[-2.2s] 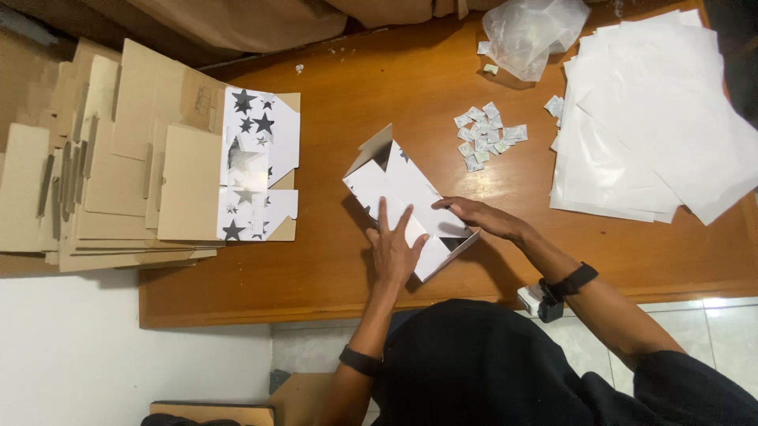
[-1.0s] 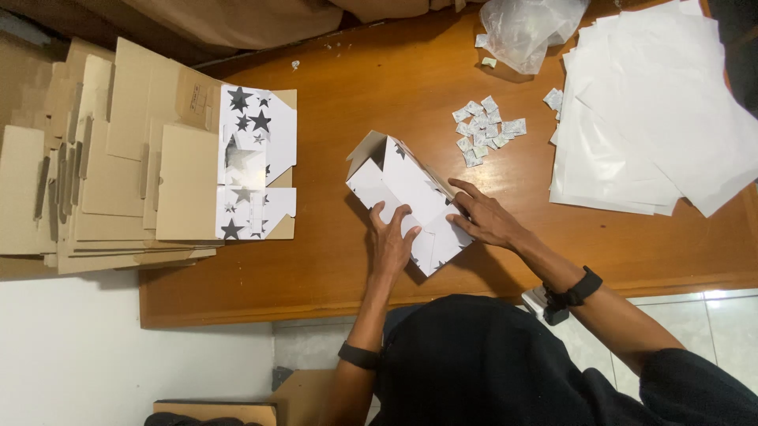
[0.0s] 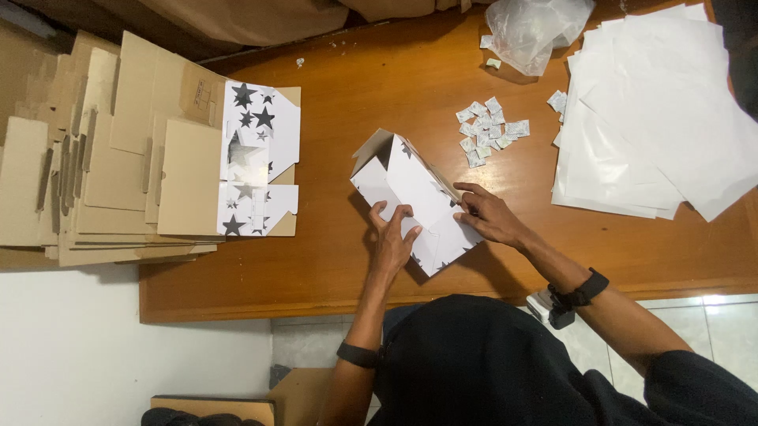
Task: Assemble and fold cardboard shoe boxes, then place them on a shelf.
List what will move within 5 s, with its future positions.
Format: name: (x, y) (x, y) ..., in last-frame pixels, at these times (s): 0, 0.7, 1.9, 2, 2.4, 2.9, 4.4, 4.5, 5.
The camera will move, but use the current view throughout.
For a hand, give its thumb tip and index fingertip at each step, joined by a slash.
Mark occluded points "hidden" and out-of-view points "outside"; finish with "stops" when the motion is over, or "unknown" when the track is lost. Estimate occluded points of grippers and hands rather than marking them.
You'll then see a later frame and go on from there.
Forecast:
star-patterned shoe box: (416, 202) (407, 206) (390, 208) (393, 207) (390, 211) (393, 214) (405, 185) (406, 181) (415, 175)
left hand: (419, 231)/(411, 215) (414, 235)/(403, 207) (404, 199)/(375, 174) (404, 198)/(382, 175) (397, 194)/(375, 177) (397, 193)/(371, 178) (372, 200)/(337, 201) (372, 202)/(330, 202) (314, 223)/(303, 186)
right hand: (455, 216)/(471, 216) (438, 230)/(452, 201) (444, 176)/(460, 145) (434, 161)/(442, 123) (435, 181)/(404, 173) (441, 186)/(409, 184) (452, 204)/(470, 197) (455, 197)/(467, 191) (470, 203)/(490, 185)

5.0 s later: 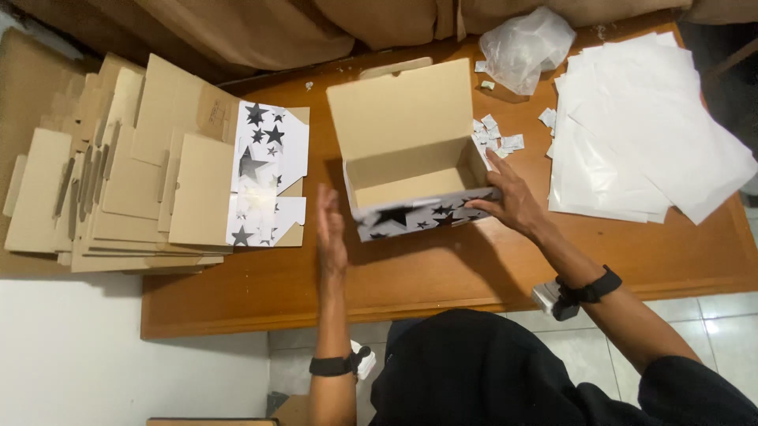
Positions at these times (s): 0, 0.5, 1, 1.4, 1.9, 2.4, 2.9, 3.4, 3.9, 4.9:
star-patterned shoe box: (417, 178) (430, 203) (429, 206) (431, 209) (443, 209) (436, 197) stops
white tissue paper sheet: (657, 133) (657, 133) (657, 133) (657, 133) (657, 133) (657, 133) (657, 133) (653, 135) (691, 122) (536, 169)
left hand: (323, 217)/(312, 186) (392, 249)/(370, 219) (389, 250)/(380, 230) (389, 249)/(382, 233) (405, 250)/(394, 231) (587, 233)/(576, 205) (613, 171)/(594, 153) (609, 158)/(589, 153) (680, 211)/(702, 144) (503, 182)/(480, 164)
right hand: (470, 204)/(488, 186) (480, 246)/(491, 232) (476, 246)/(492, 215) (478, 240)/(492, 216) (500, 242)/(514, 214) (629, 234)/(652, 213) (698, 199)/(715, 191) (705, 175)/(742, 171) (722, 160)/(740, 151) (614, 192)/(593, 195)

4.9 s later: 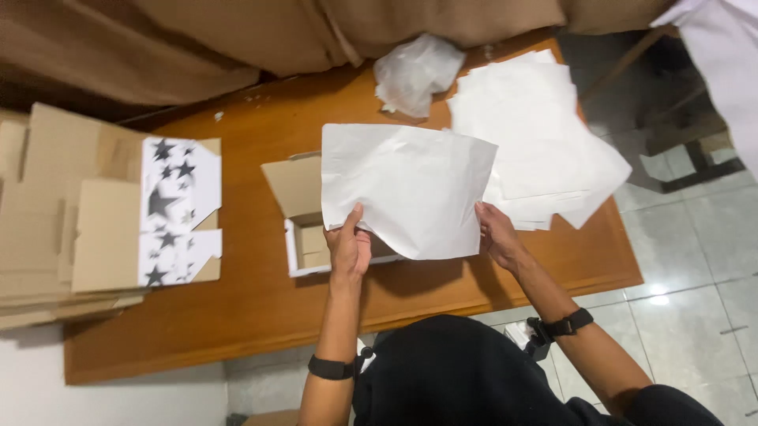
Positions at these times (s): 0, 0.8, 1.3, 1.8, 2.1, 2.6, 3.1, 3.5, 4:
white tissue paper sheet: (406, 189) (337, 216) (341, 224) (325, 227) (336, 229) (338, 240) (345, 243) (343, 243) (350, 242)
left hand: (360, 210)/(342, 193) (275, 255)/(268, 252) (283, 266)/(280, 270) (268, 247)/(257, 239) (310, 249)/(306, 225) (321, 258)/(318, 228) (321, 258)/(325, 225) (323, 264)/(327, 226) (327, 269)/(319, 230)
right hand: (478, 204)/(469, 206) (404, 210)/(407, 208) (400, 209)/(407, 207) (367, 215)/(374, 191) (355, 239)/(337, 216) (354, 242)/(342, 214) (366, 258)/(355, 215) (363, 259)/(357, 217) (375, 232)/(370, 214)

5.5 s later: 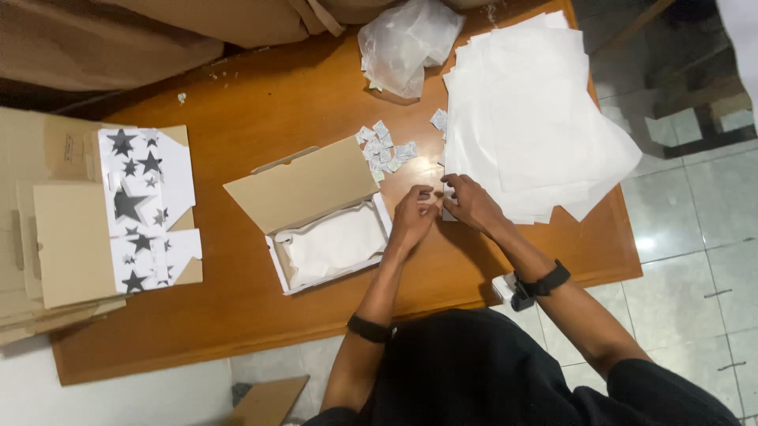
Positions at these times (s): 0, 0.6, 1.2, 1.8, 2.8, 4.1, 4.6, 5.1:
small silica gel packet: (406, 151) (408, 161) (420, 160) (386, 230) (292, 249) hidden hidden hidden
left hand: (440, 204)/(429, 190) (411, 177)/(390, 165) (428, 163)/(410, 165) (384, 228)/(381, 224) (245, 217)/(226, 202) (265, 279)/(233, 253) (264, 281)/(248, 260) (267, 282)/(254, 262)
right hand: (443, 201)/(445, 180) (418, 168)/(414, 153) (428, 163)/(425, 159) (395, 226)/(392, 222) (368, 182)/(383, 149) (323, 269)/(327, 236) (360, 257)/(356, 232) (336, 270)/(334, 247)

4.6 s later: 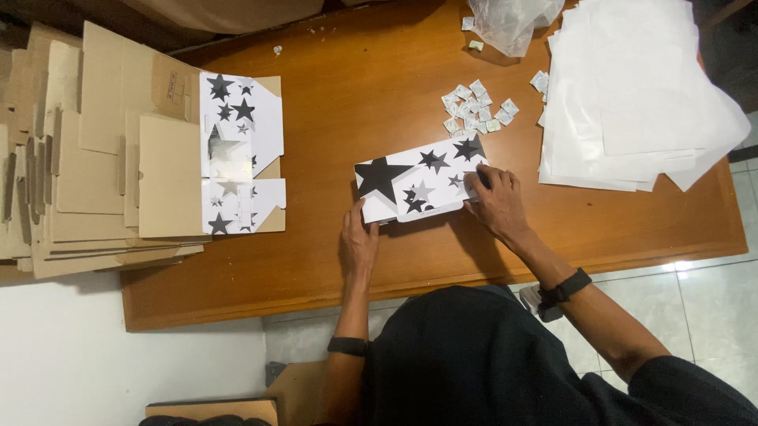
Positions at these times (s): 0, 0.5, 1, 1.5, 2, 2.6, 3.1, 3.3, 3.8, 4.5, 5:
star-patterned shoe box: (423, 179) (422, 180) (425, 182) (424, 184) (423, 186) (423, 187) (424, 188) (425, 189) (423, 184) (416, 195) (417, 248)
left hand: (375, 220)/(363, 197) (375, 223)/(363, 202) (411, 224)/(415, 207) (411, 226)/(416, 219) (417, 224)/(416, 221) (420, 226)/(418, 220) (420, 226)/(419, 221) (421, 227)/(420, 225) (427, 230)/(421, 219) (503, 223)/(471, 212) (467, 285)/(437, 290)
right hand: (467, 206)/(469, 178) (447, 214)/(447, 191) (461, 205)/(451, 195) (454, 221)/(442, 209) (444, 227)/(436, 217) (437, 230)/(429, 214) (445, 230)/(435, 223) (449, 230)/(436, 213) (461, 206)/(448, 192) (489, 170)/(468, 149) (478, 244)/(456, 219)

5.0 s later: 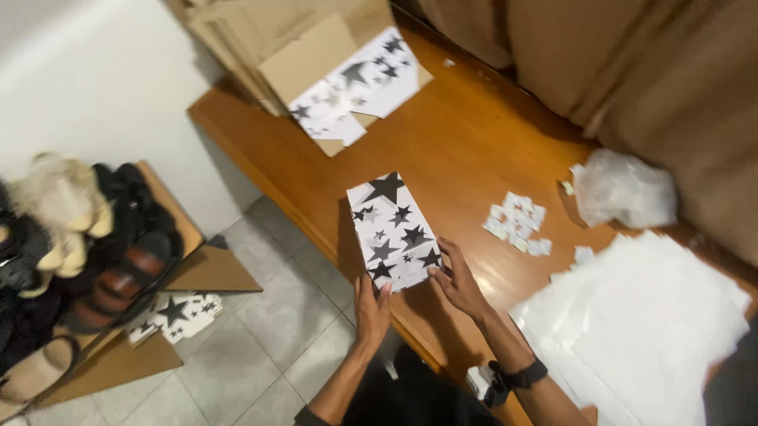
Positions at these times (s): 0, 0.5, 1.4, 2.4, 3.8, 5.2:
star-patterned shoe box: (393, 232) (229, 227) hidden hidden hidden hidden
left hand: (391, 284)/(371, 264) (240, 306)/(210, 284) unknown
right hand: (429, 269)/(437, 241) (300, 271)/(298, 232) outside unknown

